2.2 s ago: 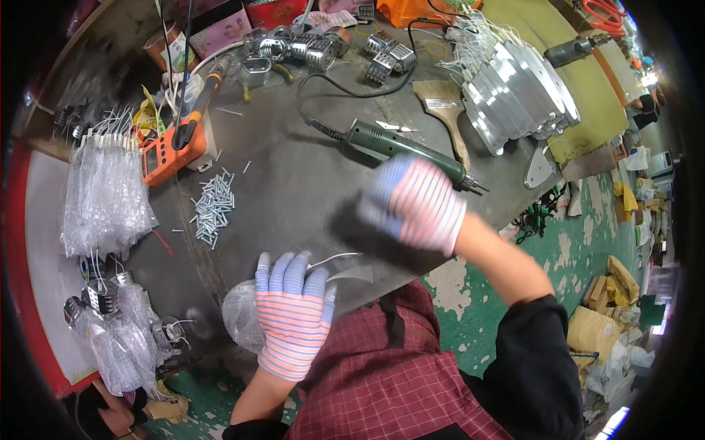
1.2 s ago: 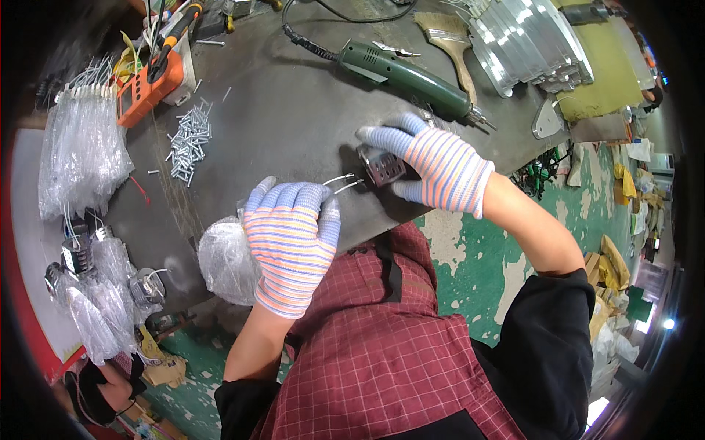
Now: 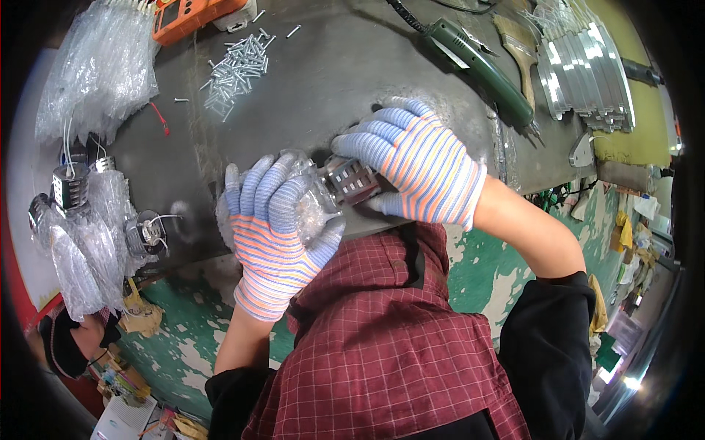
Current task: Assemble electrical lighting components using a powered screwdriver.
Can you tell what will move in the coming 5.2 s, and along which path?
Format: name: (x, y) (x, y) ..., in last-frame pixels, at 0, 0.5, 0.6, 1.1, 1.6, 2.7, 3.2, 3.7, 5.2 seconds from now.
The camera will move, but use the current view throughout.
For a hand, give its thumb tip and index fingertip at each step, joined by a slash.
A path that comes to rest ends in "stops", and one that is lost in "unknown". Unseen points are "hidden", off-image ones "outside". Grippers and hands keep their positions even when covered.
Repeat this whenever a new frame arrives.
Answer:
bubble-wrapped round metal plate with white wires: (264, 214) (282, 237) (283, 238) (355, 216) (364, 164) (382, 176) (389, 148) (383, 157) (387, 154)
slotted chrome housing: (352, 180) (345, 176) (347, 175) (276, 162) (281, 200) (306, 203) (307, 221) stops
left hand: (329, 219)/(304, 169) (325, 210)/(354, 156) (327, 206)/(359, 160) (308, 178)/(266, 137) (306, 216)/(262, 166) (350, 233)/(333, 184) (340, 234)/(316, 177) (326, 236)/(306, 179) (339, 243)/(310, 181)
right hand: (375, 192)/(345, 144) (356, 192)/(346, 120) (354, 192)/(350, 106) (382, 267)/(404, 197) (407, 139)/(399, 109) (322, 67)/(320, 49) (319, 206)/(321, 187) (361, 217)/(350, 195) (348, 227)/(336, 202)

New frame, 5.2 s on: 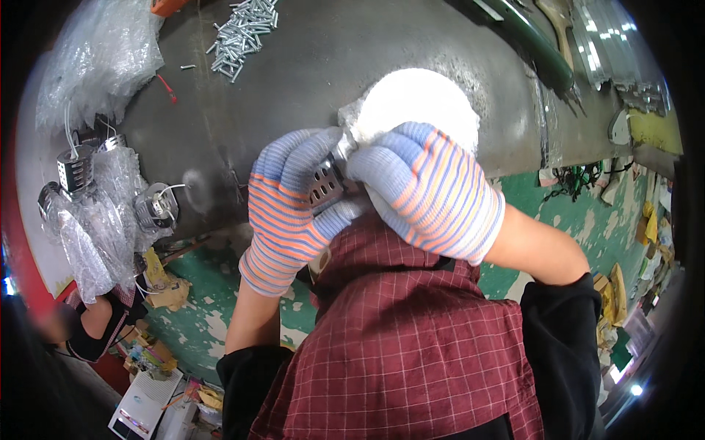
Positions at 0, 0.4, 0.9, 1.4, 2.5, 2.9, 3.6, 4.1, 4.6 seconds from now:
bubble-wrapped round metal plate with white wires: (416, 113) (411, 142) (415, 135) (411, 108) (409, 137) (412, 131) (408, 128) stops
slotted chrome housing: (326, 181) (335, 181) (339, 175) (334, 178) (323, 182) (328, 178) (323, 184) stops
green electric screwdriver: (529, 42) (529, 42) (529, 42) (529, 42) (510, 20) (600, 87) (513, 134) (505, 129) (502, 128)
left hand: (364, 212)/(331, 143) (368, 205)/(339, 139) (368, 201)/(342, 136) (365, 205)/(330, 141) (361, 206)/(323, 145) (364, 200)/(328, 144) (358, 199)/(329, 141) (362, 204)/(325, 141) (366, 205)/(329, 139)
right hand: (373, 193)/(360, 165) (300, 45)/(301, 28) (310, 10)/outside (373, 151)/(368, 137) (516, 40)/(512, 0) (615, 57)/(578, 29) (576, 109)/(559, 89) (563, 96)/(549, 90) (542, 93)/(532, 86)

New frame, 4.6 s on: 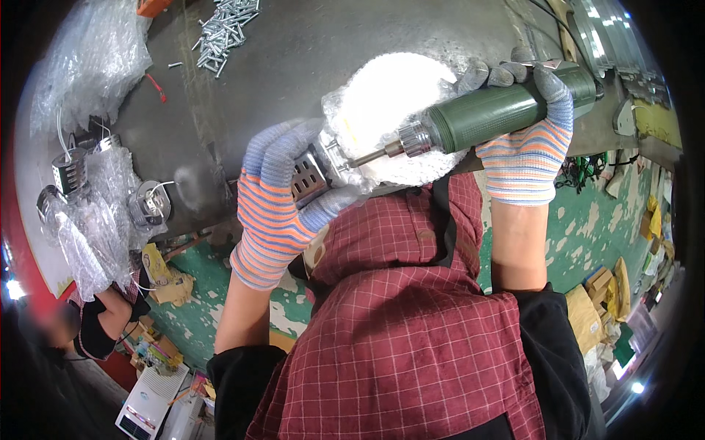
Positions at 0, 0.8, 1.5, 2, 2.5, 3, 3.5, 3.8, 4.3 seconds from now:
bubble-wrapped round metal plate with white wires: (397, 114) (400, 118) (400, 119) (398, 119) (396, 119) (408, 119) (387, 119) (406, 88) (409, 100)
slotted chrome housing: (310, 176) (310, 178) (311, 179) (312, 179) (312, 177) (312, 174) (318, 175) (303, 159) (357, 159)
green electric screwdriver: (500, 111) (499, 97) (497, 97) (495, 95) (486, 83) outside (515, 4) stops
left hand: (356, 195)/(313, 128) (355, 196)/(326, 127) (350, 197)/(330, 137) (356, 198)/(332, 131) (354, 197)/(330, 128) (339, 195)/(332, 132) (286, 135)/(340, 153) (254, 182)/(245, 154) (374, 187)/(358, 124)
right hand: (543, 73)/(532, 66) (546, 63)/(525, 46) (547, 68)/(531, 48) (534, 61)/(524, 50) (523, 44)/(509, 37) (489, 5)/outside (406, 136)/(401, 69) (362, 164)/(368, 114) (404, 123)/(414, 98)

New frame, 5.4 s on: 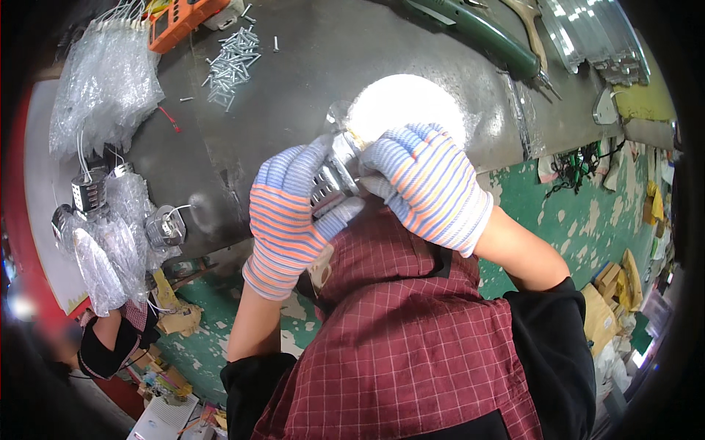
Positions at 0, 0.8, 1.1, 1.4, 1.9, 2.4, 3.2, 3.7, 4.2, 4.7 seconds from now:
bubble-wrapped round metal plate with white wires: (405, 119) (402, 119) (394, 152) (406, 136) (401, 136) (397, 122) (405, 135) (408, 135) (397, 133) (398, 131)
green electric screwdriver: (485, 35) (485, 35) (485, 35) (485, 35) (485, 35) (485, 35) (485, 35) (569, 71) (497, 117) (489, 116)
small silver screw: hidden hidden hidden hidden (272, 53) (348, 163) (345, 161) stops
right hand: (378, 182)/(368, 157) (371, 193)/(357, 168) (320, 99)/(316, 82) (267, 47)/(255, 46) (286, 50)/(268, 33) (365, 172)/(358, 149) (438, 48)/(432, 18) (596, 35)/(558, 1) (546, 81)/(524, 69) (534, 77)/(519, 76)

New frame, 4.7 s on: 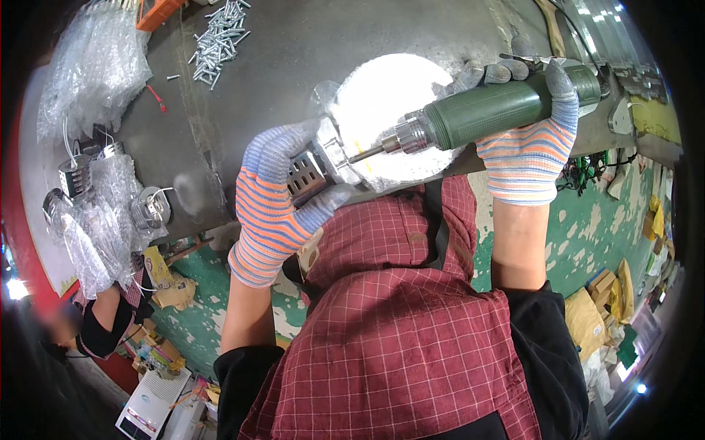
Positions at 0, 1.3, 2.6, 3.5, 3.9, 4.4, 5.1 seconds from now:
green electric screwdriver: (501, 107) (493, 103) (499, 94) (494, 90) (487, 85) (480, 77) (475, 77)
left hand: (346, 192)/(309, 134) (351, 195)/(318, 127) (349, 197)/(320, 130) (345, 197)/(331, 137) (350, 193)/(309, 126) (352, 199)/(314, 117) (351, 204)/(311, 119)
right hand: (556, 71)/(539, 66) (529, 63)/(521, 59) (540, 60)/(526, 53) (539, 62)/(525, 46) (519, 46)/(505, 38) (512, 45)/(500, 35) (501, 38)/(488, 28)

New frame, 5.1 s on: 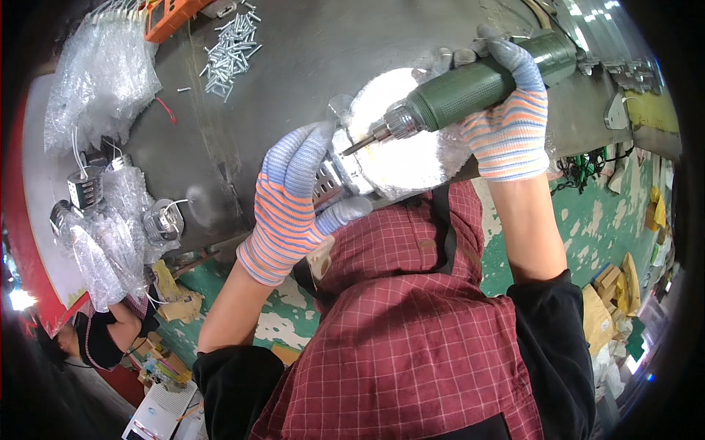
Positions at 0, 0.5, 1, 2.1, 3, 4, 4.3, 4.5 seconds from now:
bubble-wrapped round metal plate with white wires: (408, 132) (406, 125) (404, 128) (422, 138) stops
slotted chrome housing: (328, 183) (320, 180) (322, 183) (339, 186) (347, 192) stops
green electric screwdriver: (479, 87) (503, 117) (492, 115) (538, 138) (519, 137) (515, 134) stops
left hand: (367, 211)/(327, 130) (350, 204)/(295, 141) (360, 198)/(298, 140) (308, 185)/(304, 178) (374, 208)/(338, 151) (379, 210)/(345, 155) stops
right hand: (502, 48)/(489, 39) (538, 82)/(529, 77) (518, 80)/(507, 69) (591, 108)/(562, 86) (565, 105)/(555, 105) (551, 99)/(542, 97) (544, 98)/(535, 99) (541, 96)/(531, 89)

